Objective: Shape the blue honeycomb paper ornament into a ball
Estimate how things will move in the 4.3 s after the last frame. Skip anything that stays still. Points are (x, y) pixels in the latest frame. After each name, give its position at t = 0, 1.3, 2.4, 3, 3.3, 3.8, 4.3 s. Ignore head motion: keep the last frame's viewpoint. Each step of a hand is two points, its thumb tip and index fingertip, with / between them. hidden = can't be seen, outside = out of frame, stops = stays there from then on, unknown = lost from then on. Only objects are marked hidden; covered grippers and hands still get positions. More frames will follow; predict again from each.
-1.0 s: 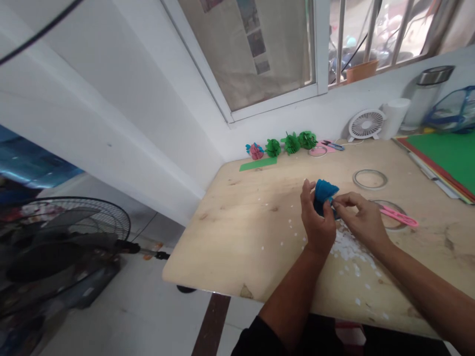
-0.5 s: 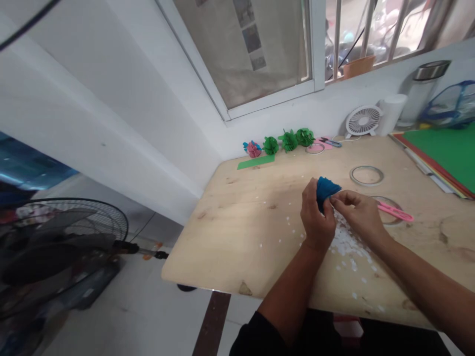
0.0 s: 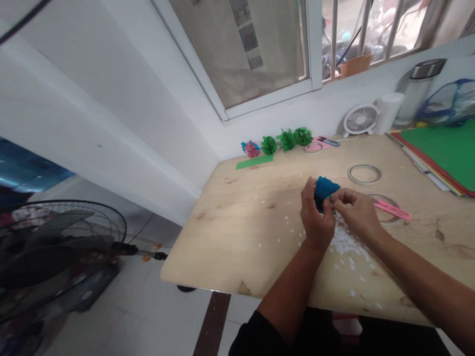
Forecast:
left hand: (325, 199)/(310, 179) (320, 193)/(291, 179) (327, 200)/(311, 176) (326, 199)/(310, 175) (328, 201)/(314, 176) (324, 198)/(300, 175) (326, 198)/(299, 176)
right hand: (330, 199)/(335, 204) (333, 194)/(333, 198) (337, 196)/(339, 202) (336, 195)/(336, 202) (337, 197)/(339, 203) (333, 194)/(334, 200) (335, 194)/(332, 190)

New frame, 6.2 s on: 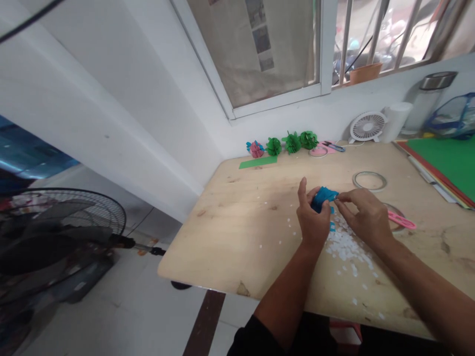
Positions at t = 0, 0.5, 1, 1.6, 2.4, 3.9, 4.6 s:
blue honeycomb paper ornament: (324, 199) (325, 199) (326, 202) (315, 201) (321, 200) (322, 189) (316, 187)
left hand: (325, 203)/(303, 178) (328, 204)/(305, 178) (329, 201)/(303, 180) (314, 189)/(288, 182) (319, 193)/(292, 182) (327, 195)/(299, 185) (323, 193)/(291, 184)
right hand: (337, 201)/(336, 203) (337, 200)/(340, 203) (338, 196)/(343, 201) (333, 201)/(335, 204) (322, 211)/(324, 192) (325, 204)/(330, 185) (337, 200)/(341, 187)

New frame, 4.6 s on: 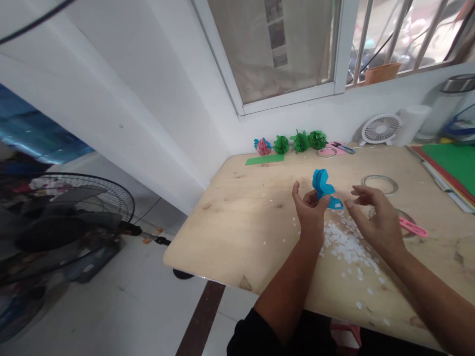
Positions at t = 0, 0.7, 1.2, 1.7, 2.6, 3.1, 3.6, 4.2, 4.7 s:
left hand: (332, 194)/(298, 183) (335, 196)/(295, 183) (338, 198)/(299, 183) (337, 199)/(298, 183) (339, 203)/(304, 183) (338, 202)/(302, 185) (332, 197)/(297, 185) (333, 199)/(298, 184) (320, 190)/(294, 180)
right hand: (346, 202)/(351, 189) (341, 207)/(343, 210) (344, 207)/(344, 210) (345, 209)/(344, 212) (344, 208)/(345, 212) stops

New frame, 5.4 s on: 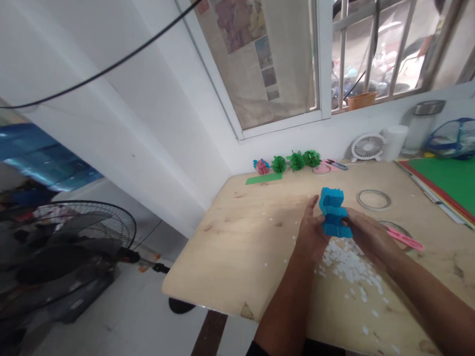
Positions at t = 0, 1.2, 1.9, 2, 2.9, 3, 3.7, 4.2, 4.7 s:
left hand: (326, 214)/(319, 198) (331, 214)/(329, 207) (331, 215)/(319, 206) (331, 217)/(319, 206) (329, 221)/(310, 203) (329, 219)/(312, 202) (332, 221)/(309, 200) (336, 224)/(312, 198) (335, 225)/(310, 198)
right hand: (345, 212)/(332, 211) (344, 212)/(332, 209) (343, 212)/(336, 205) (344, 212)/(337, 205) (344, 213)/(344, 201) (343, 213)/(344, 201) (340, 216)/(343, 202) (339, 217)/(337, 203) (340, 218)/(336, 204)

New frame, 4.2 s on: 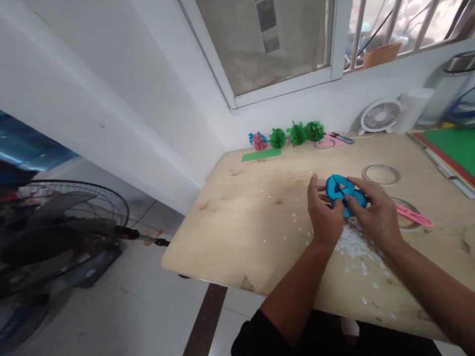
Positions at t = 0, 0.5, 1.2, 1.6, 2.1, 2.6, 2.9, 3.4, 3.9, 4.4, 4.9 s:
left hand: (341, 202)/(316, 175) (340, 203)/(313, 175) (340, 202)/(311, 175) (340, 202)/(314, 175) (333, 200)/(315, 176) (326, 196)/(309, 177) (324, 195)/(309, 179) (324, 195)/(309, 179) (326, 195)/(310, 180) (326, 196)/(309, 183) (326, 196)/(307, 183)
right hand: (346, 194)/(344, 180) (346, 196)/(343, 181) (346, 196)/(342, 182) (345, 196)/(340, 182) (344, 197)/(340, 183) (341, 201)/(334, 186) (341, 201)/(334, 188) (341, 200)/(335, 189) (344, 200)/(337, 189) (345, 199)/(339, 188) (341, 200)/(334, 193)

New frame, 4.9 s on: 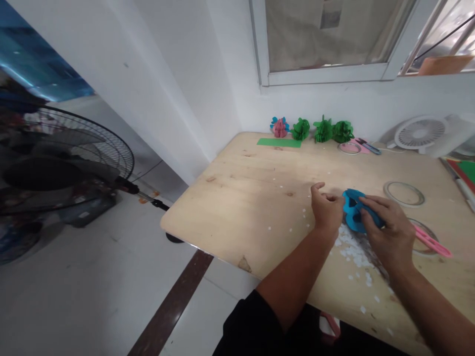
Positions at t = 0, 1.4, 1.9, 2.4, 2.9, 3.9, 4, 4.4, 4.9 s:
blue honeycomb paper ornament: (358, 210) (355, 204) (354, 205) (352, 205) (352, 204) (350, 206) (350, 207) (348, 206) (347, 204)
left hand: (344, 201)/(325, 184) (345, 198)/(326, 181) (344, 199)/(326, 181) (342, 199)/(326, 180) (344, 195)/(326, 182) (341, 200)/(326, 180) (340, 201)/(327, 181) (339, 201)/(324, 182) (330, 194)/(313, 182)
right hand: (362, 209)/(356, 200) (355, 213)/(346, 204) (351, 214)/(344, 207) (349, 216)/(341, 209) (348, 218)/(338, 210) (348, 220)/(338, 213) (347, 220)/(337, 212) (346, 219)/(339, 206) (354, 216)/(362, 195)

